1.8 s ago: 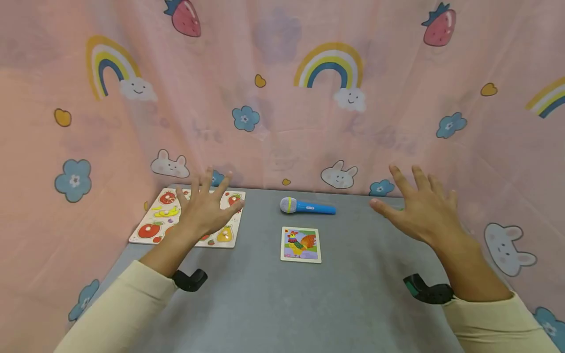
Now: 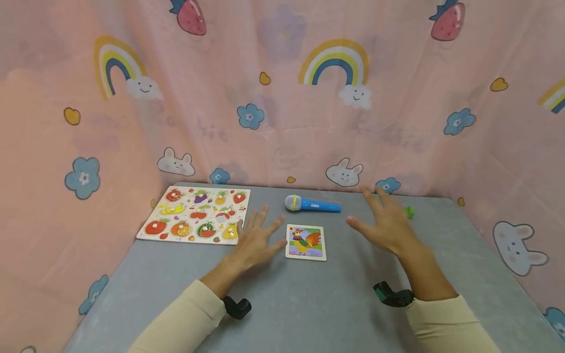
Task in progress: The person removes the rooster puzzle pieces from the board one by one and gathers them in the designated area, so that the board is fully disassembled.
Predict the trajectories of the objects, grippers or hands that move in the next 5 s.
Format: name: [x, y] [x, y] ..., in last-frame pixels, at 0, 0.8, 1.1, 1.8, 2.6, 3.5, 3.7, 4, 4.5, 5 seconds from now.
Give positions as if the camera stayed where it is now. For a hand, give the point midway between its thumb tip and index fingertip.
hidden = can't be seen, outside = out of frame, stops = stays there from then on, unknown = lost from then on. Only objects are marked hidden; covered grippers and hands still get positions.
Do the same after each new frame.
left hand: [293, 228] [307, 238] [310, 241] [313, 244] stops

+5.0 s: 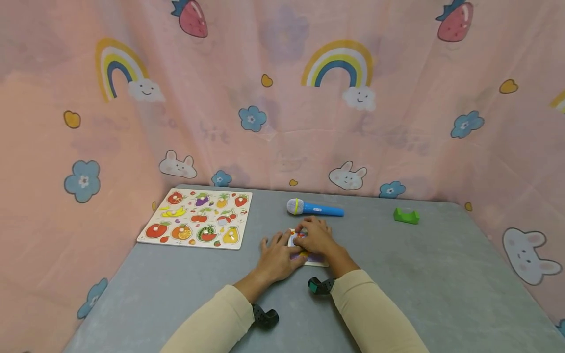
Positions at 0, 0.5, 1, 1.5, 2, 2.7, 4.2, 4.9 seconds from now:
rooster head puzzle piece: [294, 234] [294, 236] [295, 236] [295, 235] [298, 231] [315, 224] [364, 228] [362, 240]
right hand: [303, 236] [302, 235] [303, 234] [303, 232] [309, 227] [327, 221] [376, 228] [373, 238]

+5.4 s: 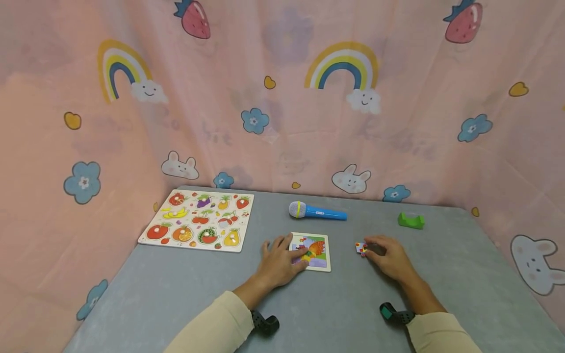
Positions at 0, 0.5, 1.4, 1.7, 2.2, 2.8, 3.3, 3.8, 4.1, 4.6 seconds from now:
right hand: [372, 246] [373, 245] [366, 224] [360, 221] [347, 220] [332, 222] [323, 228] [315, 234] [315, 237] [314, 240]

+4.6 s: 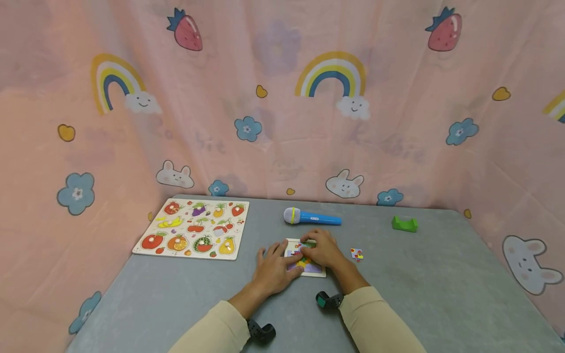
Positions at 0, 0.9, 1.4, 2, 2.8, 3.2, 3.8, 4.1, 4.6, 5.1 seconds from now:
light blue puzzle piece: [305, 245] [304, 246] [304, 245] [303, 246] [302, 245] [306, 237] [313, 234] [323, 234] [343, 237] [365, 240]
right hand: [308, 245] [308, 243] [310, 244] [310, 243] [312, 238] [316, 232] [324, 230] [335, 229] [355, 233] [378, 237]

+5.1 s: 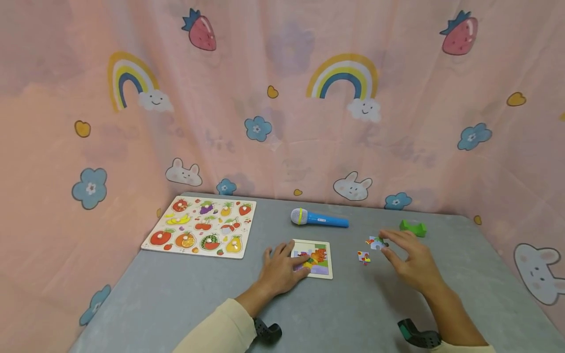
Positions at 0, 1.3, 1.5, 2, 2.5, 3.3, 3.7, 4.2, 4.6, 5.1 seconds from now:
light blue puzzle piece: [375, 243] [397, 257] [396, 260] stops
right hand: [387, 241] [406, 251] [406, 253] [411, 251] [404, 235] [383, 225] [366, 225] [350, 226] [342, 230] [334, 236]

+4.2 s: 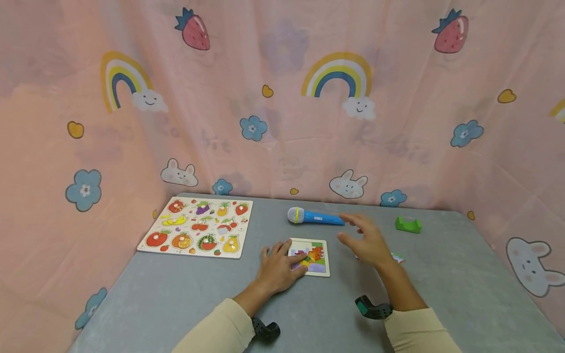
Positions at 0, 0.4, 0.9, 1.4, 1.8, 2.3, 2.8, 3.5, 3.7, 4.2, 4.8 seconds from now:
green and orange puzzle piece: [318, 248] [318, 248] [318, 248] [318, 248] [318, 248] [321, 248] [321, 248] [322, 241] [324, 237] [337, 234] [365, 234]
right hand: [346, 224] [338, 228] [330, 234] [326, 240] [324, 244] [325, 247] [327, 249] [331, 237] [334, 235] [345, 233] [372, 234]

